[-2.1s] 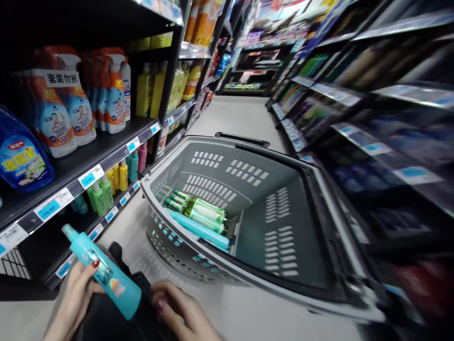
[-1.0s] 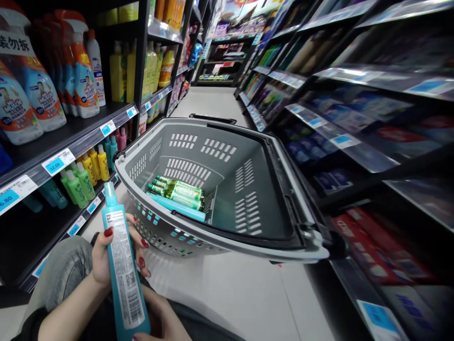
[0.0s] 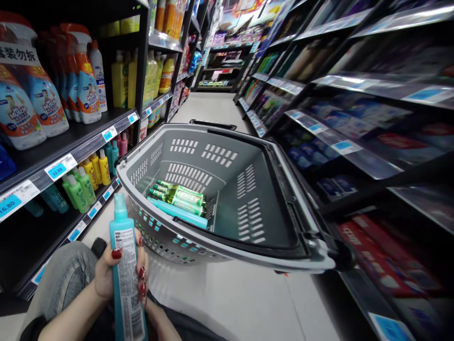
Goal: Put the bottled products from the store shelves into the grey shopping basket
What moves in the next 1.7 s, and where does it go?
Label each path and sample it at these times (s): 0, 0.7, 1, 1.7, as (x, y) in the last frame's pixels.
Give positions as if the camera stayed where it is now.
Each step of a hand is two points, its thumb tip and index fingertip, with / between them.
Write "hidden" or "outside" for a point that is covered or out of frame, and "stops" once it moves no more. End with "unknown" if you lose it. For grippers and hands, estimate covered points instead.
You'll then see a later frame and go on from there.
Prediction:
left hand: (120, 248)/(137, 241) (117, 236)/(136, 238) (116, 232)/(134, 234) (117, 228)/(135, 231)

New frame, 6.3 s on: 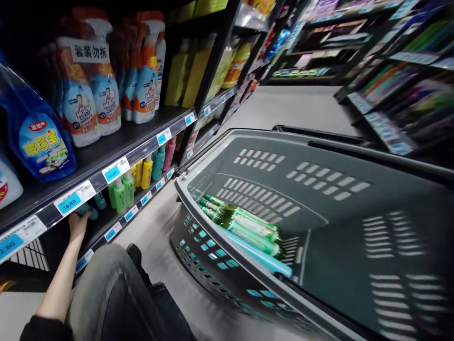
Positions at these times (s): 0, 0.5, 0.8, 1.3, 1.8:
teal spray bottle: (85, 210) (96, 289) outside (214, 328) (204, 325)
left hand: (92, 209)/(87, 205) (120, 296)/(111, 264) outside/(225, 300) (202, 298)/(224, 271) (207, 323)/(202, 266)

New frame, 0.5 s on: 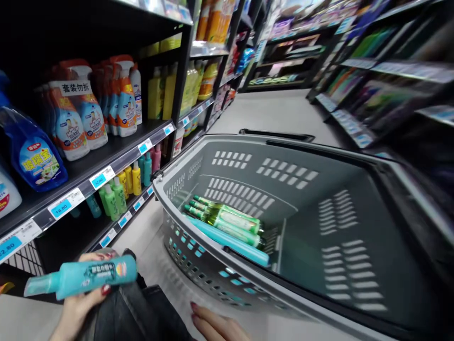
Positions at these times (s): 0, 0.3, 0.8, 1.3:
teal spray bottle: (87, 277) (173, 298) (176, 291) (171, 293)
left hand: (107, 280)/(100, 256) (165, 315)/(177, 262) (164, 267)/(183, 246) (166, 283)/(170, 247)

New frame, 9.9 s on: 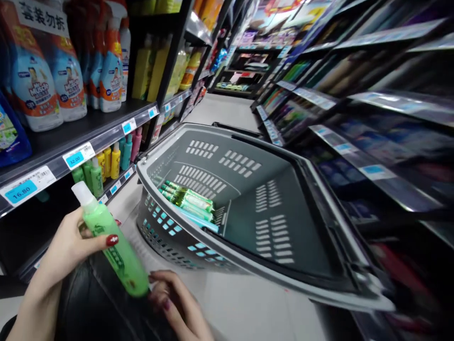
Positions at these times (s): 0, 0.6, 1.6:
light green spray bottle: (115, 244) (148, 293) (139, 277)
left hand: (116, 233)/(109, 218) (157, 250)/(141, 239) (136, 233)/(138, 230)

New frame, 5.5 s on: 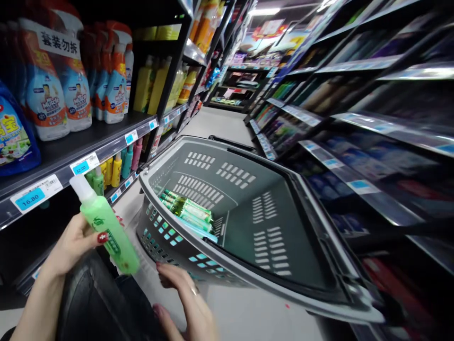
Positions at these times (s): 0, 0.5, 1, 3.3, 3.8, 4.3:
light green spray bottle: (108, 229) (142, 279) (143, 276) (203, 233) stops
light green spray bottle: hidden (107, 190) (107, 190) (94, 182) (101, 176) (137, 225)
left hand: (107, 229)/(112, 215) (146, 249)/(143, 236) (150, 248)/(145, 238) (97, 192)/(89, 187) (105, 185)/(97, 181) (137, 222)/(123, 209)

